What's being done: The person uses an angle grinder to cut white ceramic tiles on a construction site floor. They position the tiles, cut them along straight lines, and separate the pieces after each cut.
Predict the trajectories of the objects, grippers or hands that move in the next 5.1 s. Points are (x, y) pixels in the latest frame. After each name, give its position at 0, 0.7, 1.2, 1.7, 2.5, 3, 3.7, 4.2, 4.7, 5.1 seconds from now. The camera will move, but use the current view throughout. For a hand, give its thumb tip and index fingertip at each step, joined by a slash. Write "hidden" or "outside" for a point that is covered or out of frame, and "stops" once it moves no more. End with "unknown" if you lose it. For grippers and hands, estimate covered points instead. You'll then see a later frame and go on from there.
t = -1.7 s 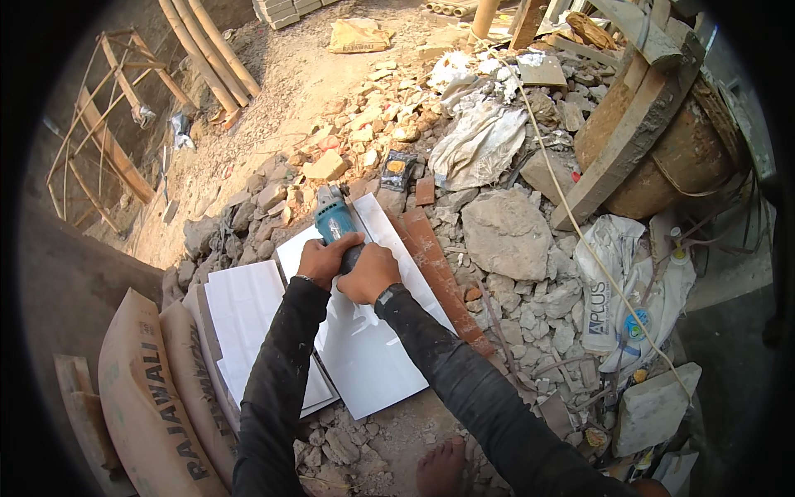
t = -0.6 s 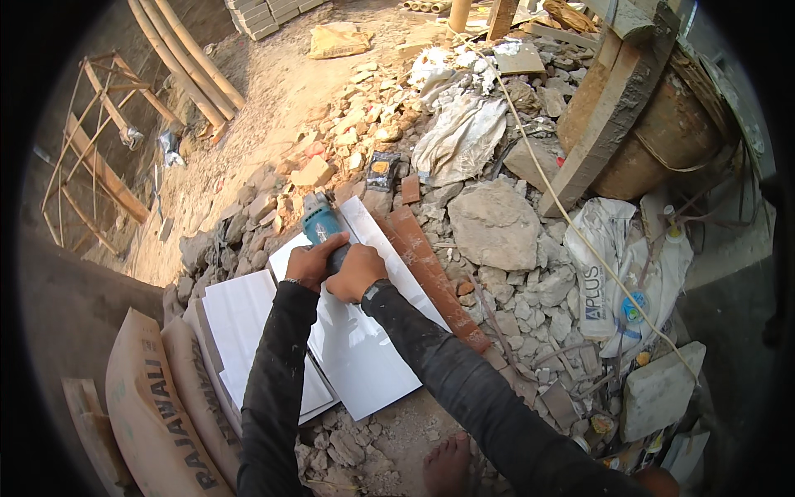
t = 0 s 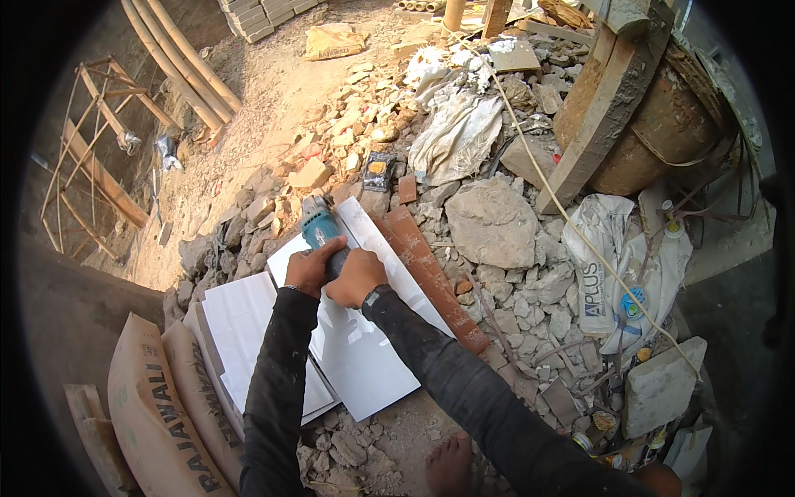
teal angle grinder: (320, 231) (327, 239) (329, 249) (337, 256) (347, 272) (352, 282) (359, 294) (365, 302) (371, 314) (376, 320)
left hand: (341, 239)/(336, 252) (344, 246)/(338, 258) (351, 257)/(344, 268) (358, 266)/(350, 277) (368, 282)/(359, 291) (376, 293)/(367, 301) (382, 304)/(373, 311) (388, 314)/(379, 320) (396, 326)/(387, 330) (401, 333)/(390, 336)
right hand: (331, 288)/(352, 266) (335, 295)/(357, 273) (343, 306)/(364, 285) (352, 317)/(371, 292) (365, 332)/(383, 310) (369, 344)/(390, 319) (380, 355)/(397, 330) (384, 364)/(402, 338) (393, 374)/(410, 348) (397, 380)/(414, 354)

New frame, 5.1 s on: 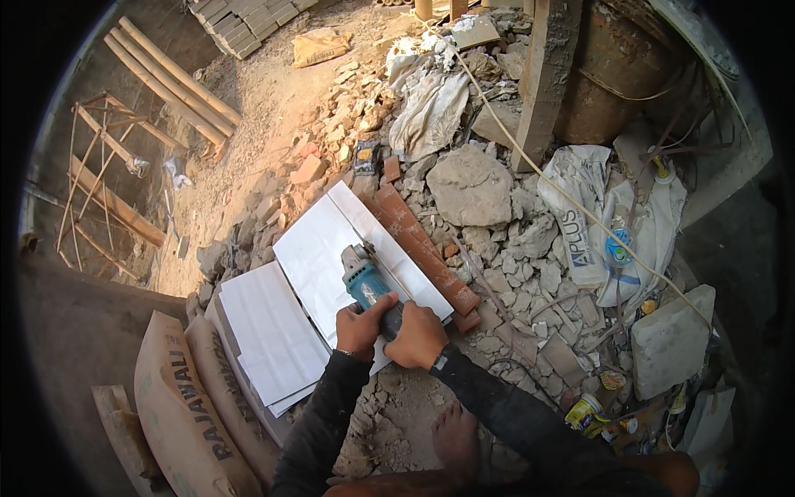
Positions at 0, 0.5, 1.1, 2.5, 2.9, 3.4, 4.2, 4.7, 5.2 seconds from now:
teal angle grinder: (369, 287) (372, 293) (379, 302) (394, 321) (399, 327) (404, 334) (409, 341) stops
left hand: (391, 296)/(384, 302) (396, 303)/(390, 307) (403, 312)/(396, 317) (419, 334)/(412, 336) (424, 340)/(417, 341) (430, 346)/(422, 347) (436, 353)/(428, 355) stops
right hand: (393, 343)/(408, 318) (398, 349)/(414, 323) (406, 359)/(420, 333) (425, 379)/(438, 354) (430, 384)/(443, 360) (435, 390)/(447, 365) (439, 398)/(453, 372) stops

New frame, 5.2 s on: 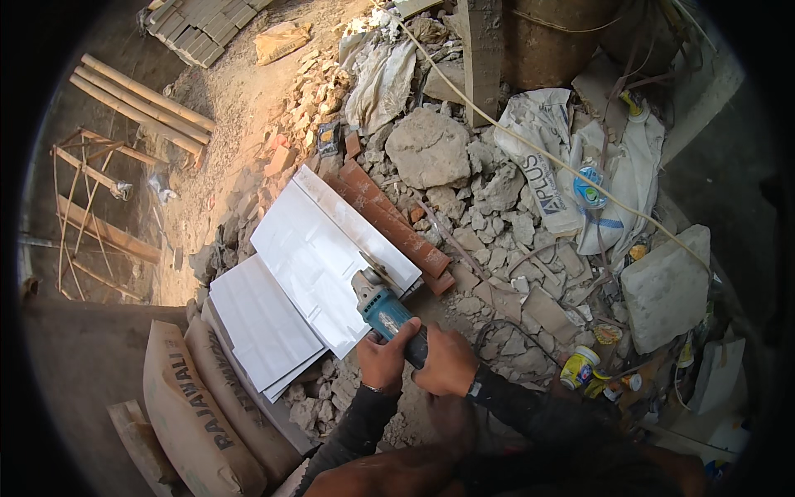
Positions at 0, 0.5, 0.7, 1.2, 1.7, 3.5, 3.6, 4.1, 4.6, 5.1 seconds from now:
teal angle grinder: (386, 313) (388, 316) (389, 316) (390, 318) (392, 319) (413, 252) (409, 246) (319, 302) (310, 330) (306, 325)
narrow white tile strip: (358, 225) (358, 225) (358, 225) (358, 225) (358, 225) (358, 225) (358, 225) (358, 225) (353, 210) (374, 211)
left hand: (413, 322)/(407, 324) (415, 324)/(409, 327) (415, 325)/(409, 328) (417, 327)/(411, 329) (419, 328)/(412, 331) (438, 276)/(407, 257) (435, 272)/(418, 259) (344, 313)/(355, 305) (331, 343)/(339, 328) (329, 340)/(337, 323)
right hand: (423, 368)/(434, 339) (423, 370)/(436, 340) (424, 371)/(436, 341) (426, 373)/(438, 343) (428, 375)/(440, 345) (425, 311)/(442, 279) (432, 302)/(439, 277) (400, 290)/(412, 253) (400, 238)/(417, 238) (424, 238)/(445, 234)

